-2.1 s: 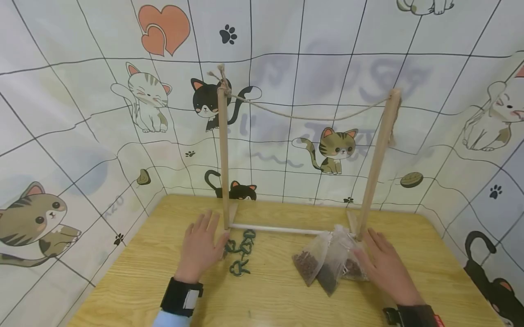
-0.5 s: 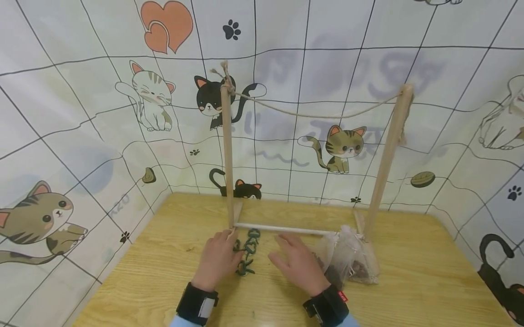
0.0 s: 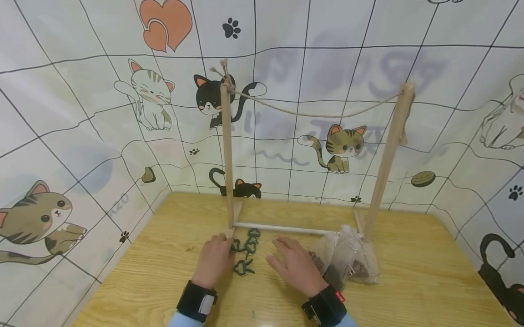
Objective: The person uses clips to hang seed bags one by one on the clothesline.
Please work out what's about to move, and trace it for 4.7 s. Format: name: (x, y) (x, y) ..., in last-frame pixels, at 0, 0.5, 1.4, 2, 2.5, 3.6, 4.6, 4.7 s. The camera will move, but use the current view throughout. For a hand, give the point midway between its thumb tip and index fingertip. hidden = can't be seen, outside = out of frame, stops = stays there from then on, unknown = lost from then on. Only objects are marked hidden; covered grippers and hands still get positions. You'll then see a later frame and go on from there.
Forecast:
green plastic clip: (236, 245) (236, 245) (243, 241) (272, 254) (278, 246) (267, 245) (263, 244) (262, 244)
mesh bag of red seeds: (320, 254) (320, 254) (320, 254) (320, 254) (320, 254) (317, 263) (306, 260) (306, 261)
left hand: (234, 250) (233, 250) (245, 241) (270, 245) (280, 247) (273, 241) (269, 240) (267, 239)
right hand: (274, 248) (275, 248) (281, 243) (275, 256) (278, 247) (331, 243) (317, 246) (317, 246)

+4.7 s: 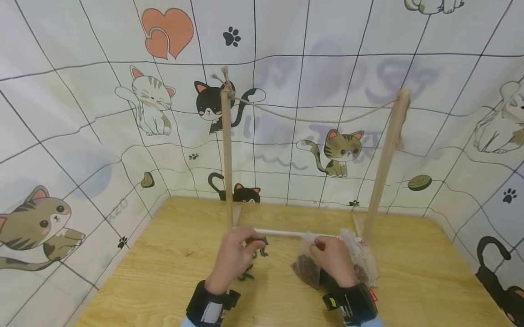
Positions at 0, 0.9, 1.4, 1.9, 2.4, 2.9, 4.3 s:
green plastic clip: (262, 247) (250, 177) (247, 120) (243, 98) (245, 101) (245, 107) (251, 117)
mesh bag of red seeds: (307, 263) (288, 223) (272, 191) (261, 165) (257, 154) (250, 140) (260, 154)
left hand: (267, 243) (253, 172) (250, 110) (247, 80) (249, 85) (248, 92) (254, 120)
right hand: (316, 249) (296, 211) (280, 175) (271, 148) (265, 135) (257, 116) (278, 142)

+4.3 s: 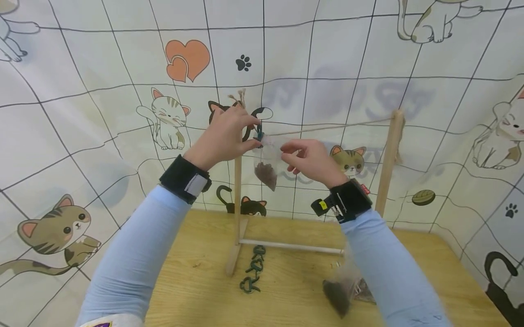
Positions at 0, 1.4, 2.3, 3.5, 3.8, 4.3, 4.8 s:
green plastic clip: (249, 285) (249, 285) (249, 285) (257, 284) (263, 267) (281, 256) (290, 258)
left hand: (263, 134) (263, 226) (264, 269) (257, 286) (272, 271) (286, 256) (291, 259)
right hand: (284, 155) (328, 234) (305, 256) (283, 272) (288, 267) stops

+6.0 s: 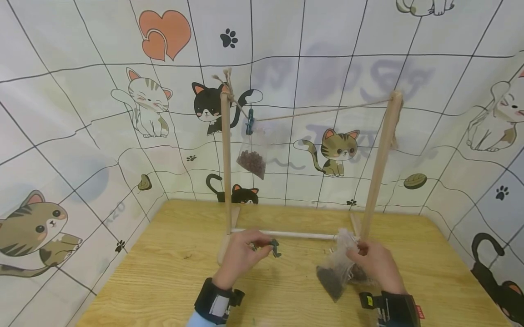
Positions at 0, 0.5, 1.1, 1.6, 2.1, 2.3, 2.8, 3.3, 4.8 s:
green plastic clip: (274, 248) (274, 246) (270, 216) (272, 174) (269, 129) (270, 118) (272, 117) (274, 125) (275, 128)
mesh bag of black seeds: (335, 272) (332, 274) (321, 252) (306, 218) (294, 186) (289, 175) (287, 160) (278, 154) (277, 159)
left hand: (276, 246) (274, 244) (270, 217) (272, 174) (269, 123) (271, 110) (274, 104) (276, 112) (269, 153)
right hand: (355, 249) (350, 259) (332, 235) (315, 200) (303, 166) (298, 155) (292, 136) (285, 128) (335, 158)

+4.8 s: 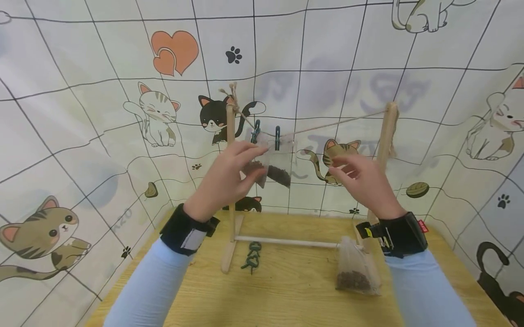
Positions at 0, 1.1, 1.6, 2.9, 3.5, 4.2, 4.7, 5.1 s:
green plastic clip: (251, 261) (251, 261) (251, 261) (252, 261) (274, 257) (289, 255) (291, 257) (285, 251)
left hand: (271, 160) (259, 227) (258, 245) (251, 270) (270, 260) (286, 255) (290, 258) (286, 256)
right hand: (334, 166) (332, 238) (313, 249) (273, 262) (290, 253) (299, 256) (298, 256) (325, 244)

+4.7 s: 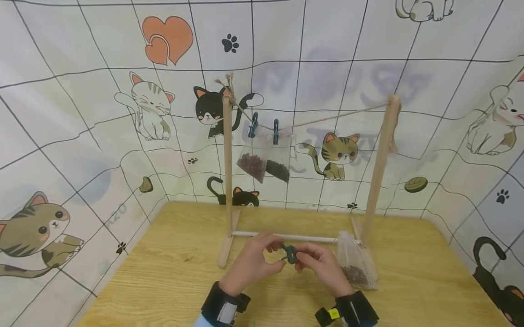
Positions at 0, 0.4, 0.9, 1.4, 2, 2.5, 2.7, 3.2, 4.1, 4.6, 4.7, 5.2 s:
green plastic clip: (290, 254) (284, 250) (282, 248) (282, 254) (282, 257) (285, 230) (288, 210) (298, 152) (302, 123) (302, 129) (302, 129) (303, 134)
mesh bag of brown seeds: (353, 266) (353, 266) (342, 264) (344, 265) (349, 269) (340, 251) (334, 238) (328, 210) (321, 165) (318, 158) stops
left hand: (289, 254) (284, 253) (281, 250) (280, 251) (278, 250) (282, 223) (285, 204) (294, 148) (299, 111) (299, 117) (300, 118) (304, 129)
right hand: (296, 252) (323, 240) (352, 241) (350, 242) (349, 250) (345, 228) (340, 217) (329, 189) (323, 147) (320, 139) (318, 137) (315, 135)

